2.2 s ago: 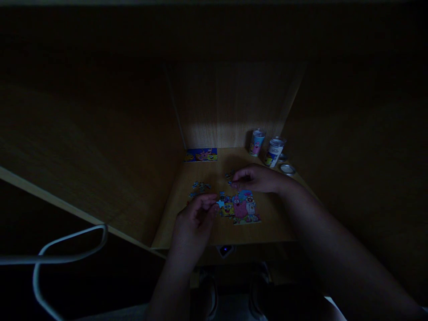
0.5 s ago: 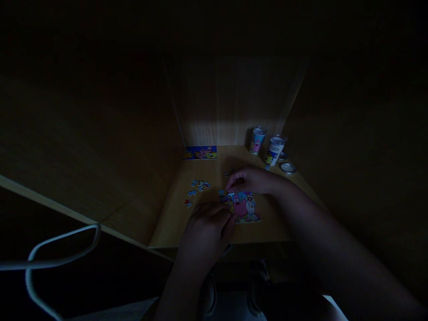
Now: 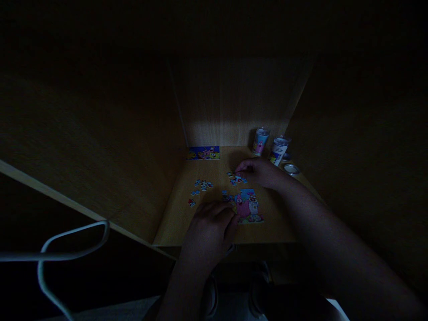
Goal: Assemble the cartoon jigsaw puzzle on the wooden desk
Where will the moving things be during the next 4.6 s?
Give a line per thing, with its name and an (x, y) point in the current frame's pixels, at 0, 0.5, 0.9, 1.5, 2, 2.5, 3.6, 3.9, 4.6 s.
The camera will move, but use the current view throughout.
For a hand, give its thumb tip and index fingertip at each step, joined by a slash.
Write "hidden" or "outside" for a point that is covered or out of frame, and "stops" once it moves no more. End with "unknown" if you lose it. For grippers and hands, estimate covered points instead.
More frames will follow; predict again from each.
left hand: (238, 217)/(238, 221) (216, 204)/(208, 195) (217, 204)/(215, 205) (220, 203)/(219, 204) (222, 206)/(222, 208) (198, 207)/(202, 200) (211, 214)/(212, 214) (212, 212)/(215, 214) (213, 210)/(213, 212)
right hand: (237, 175)/(236, 176) (252, 167)/(249, 168) (257, 169)/(260, 169) (257, 179)/(261, 179) (250, 176)/(248, 174) (252, 171)/(252, 173) (246, 168)/(252, 176) stops

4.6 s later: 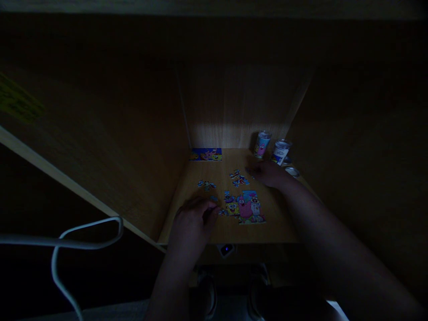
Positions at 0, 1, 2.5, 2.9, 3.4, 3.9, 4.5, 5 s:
left hand: (216, 210)/(217, 212) (218, 208)/(217, 207) (218, 210)/(215, 209) (219, 210)/(214, 211) (219, 210)/(215, 209) (216, 206)/(215, 209) (208, 202)/(209, 207) (203, 195)/(208, 201)

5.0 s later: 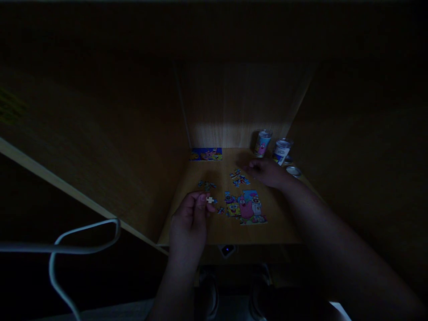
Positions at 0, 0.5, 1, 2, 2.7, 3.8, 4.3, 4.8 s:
pale multicolored puzzle piece: (210, 200) (222, 202) (240, 205) hidden (241, 201) (241, 200) (239, 201) hidden
left hand: (202, 195)/(208, 201) (220, 205)/(225, 201) (240, 220)/(247, 215) (255, 228)/(247, 230) (242, 212)/(240, 204) (245, 213)/(243, 212) (245, 215)/(243, 221) (240, 213)/(241, 221)
right hand: (244, 169)/(252, 175) (238, 178)/(245, 184) (245, 203)/(240, 205) (238, 188)/(242, 187) (242, 199)/(240, 200) (241, 198)/(238, 199) (239, 198)/(239, 199) (238, 187)/(239, 187)

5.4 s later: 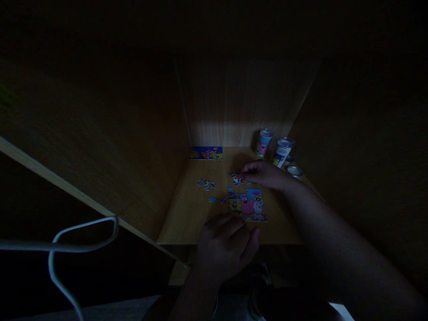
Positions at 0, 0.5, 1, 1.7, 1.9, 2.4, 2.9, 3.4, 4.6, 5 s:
dark patterned puzzle piece: (224, 202) (224, 202) (224, 202) (224, 202) (224, 201) (222, 205) (220, 208) hidden hidden (227, 222)
left hand: (254, 231)/(248, 246) (254, 231)/(245, 249) (264, 252)/(252, 269) (217, 205)/(222, 199) (220, 211)/(227, 204) (218, 209)/(220, 213) (212, 209)/(223, 207) (208, 204)/(207, 201) (212, 228)/(229, 223) (224, 226)/(231, 223)
right hand: (241, 179)/(242, 180) (251, 163)/(252, 167) (252, 165)/(252, 167) (252, 163)/(252, 166) (250, 164)/(251, 168) (250, 163)/(251, 168) (250, 164)/(251, 168) (250, 165)/(251, 169) stops

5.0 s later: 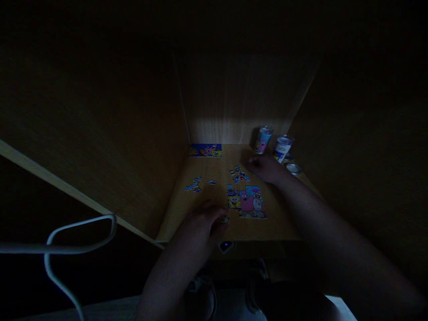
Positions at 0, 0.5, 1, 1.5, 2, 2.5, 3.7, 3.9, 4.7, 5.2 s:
dark patterned puzzle piece: (226, 219) (231, 217) (236, 212) stops
left hand: (223, 223)/(231, 220) (229, 222)/(232, 220) (233, 217)/(234, 214) (234, 216)/(236, 212) (234, 217)/(236, 219) (218, 201)/(218, 205) (218, 204)/(221, 200) (229, 209)/(233, 204) (226, 208)/(228, 213) (226, 207)/(227, 214)

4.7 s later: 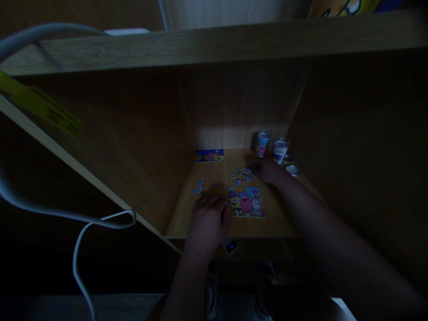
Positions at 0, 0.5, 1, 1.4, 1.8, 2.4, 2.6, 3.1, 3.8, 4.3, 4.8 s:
right hand: (252, 167)/(249, 168) (251, 171)/(249, 170) (257, 168)/(254, 167) (263, 163)/(260, 161) (256, 170)/(256, 170) (260, 169)/(260, 171) (254, 171)/(257, 174) (255, 181)/(255, 180) (256, 182)/(259, 183) (257, 182)/(260, 184) (251, 181)/(253, 181)

